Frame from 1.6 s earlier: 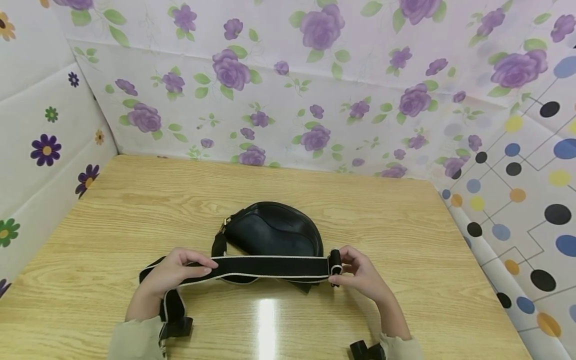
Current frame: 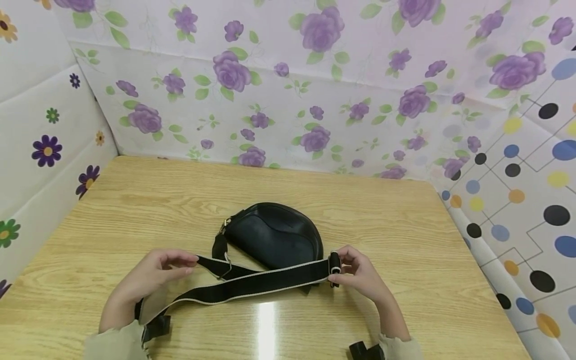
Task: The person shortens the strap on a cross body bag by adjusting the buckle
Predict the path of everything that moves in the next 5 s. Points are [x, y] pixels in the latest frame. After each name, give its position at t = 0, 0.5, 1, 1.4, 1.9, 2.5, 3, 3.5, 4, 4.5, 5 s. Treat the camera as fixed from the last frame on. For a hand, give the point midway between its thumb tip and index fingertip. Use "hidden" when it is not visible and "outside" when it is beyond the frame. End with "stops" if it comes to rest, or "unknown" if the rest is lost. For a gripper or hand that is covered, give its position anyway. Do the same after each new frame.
black bag strap with white edging and buckle: [234, 288] [235, 288] [234, 289] [245, 290] [263, 290] [275, 289] [296, 275] [293, 272] [286, 275] [290, 278] [282, 279]
left hand: [195, 262] [226, 258] [255, 262] [273, 266] [286, 268] [288, 275] [284, 271] [283, 264] [292, 270] [281, 278] [269, 278]

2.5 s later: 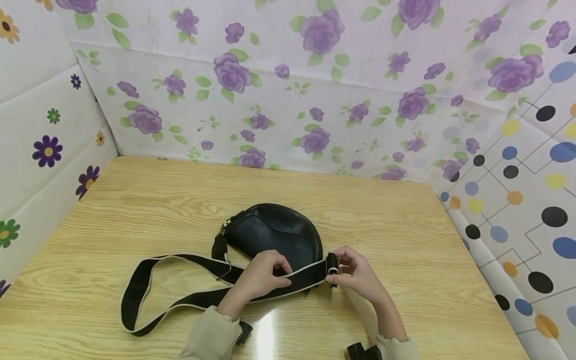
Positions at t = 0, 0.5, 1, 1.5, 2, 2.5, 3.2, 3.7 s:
black bag strap with white edging and buckle: [275, 290] [296, 276] [293, 273] [286, 275] [290, 279] [282, 280] [258, 280] [247, 286]
left hand: [287, 276] [284, 272] [283, 265] [291, 270] [281, 278] [269, 279] [240, 276] [226, 278]
right hand: [324, 266] [324, 266] [323, 266] [319, 269] [318, 273] [318, 273] [323, 280] [326, 282]

